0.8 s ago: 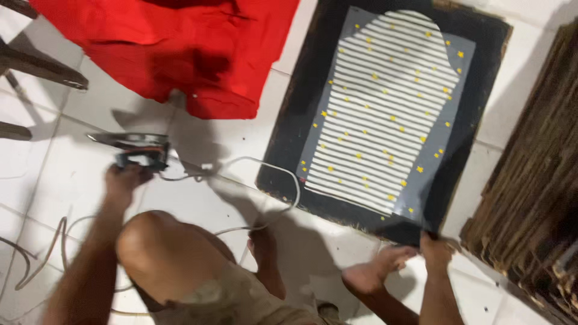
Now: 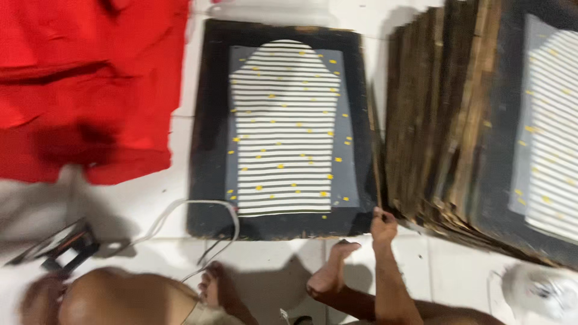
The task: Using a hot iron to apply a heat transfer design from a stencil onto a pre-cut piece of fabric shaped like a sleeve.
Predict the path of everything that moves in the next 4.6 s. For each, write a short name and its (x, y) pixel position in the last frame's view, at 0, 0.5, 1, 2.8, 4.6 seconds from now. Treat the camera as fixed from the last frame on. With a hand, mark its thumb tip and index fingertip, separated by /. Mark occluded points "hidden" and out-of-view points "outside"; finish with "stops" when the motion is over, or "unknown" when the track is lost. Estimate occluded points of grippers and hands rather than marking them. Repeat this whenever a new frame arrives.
black board with striped sleeve and transfer sheet: (284, 131) (271, 121) (268, 127) (298, 127) (298, 127)
pale blue strip: hidden hidden hidden (252, 241) (341, 192)
left hand: (67, 277)/(78, 266) (198, 155)/(182, 164) (168, 157)/(169, 162) (194, 266)/(164, 241) unknown
right hand: (377, 205)/(382, 211) (376, 192)/(373, 194) (370, 206)/(369, 209) (223, 247)/(227, 248) outside

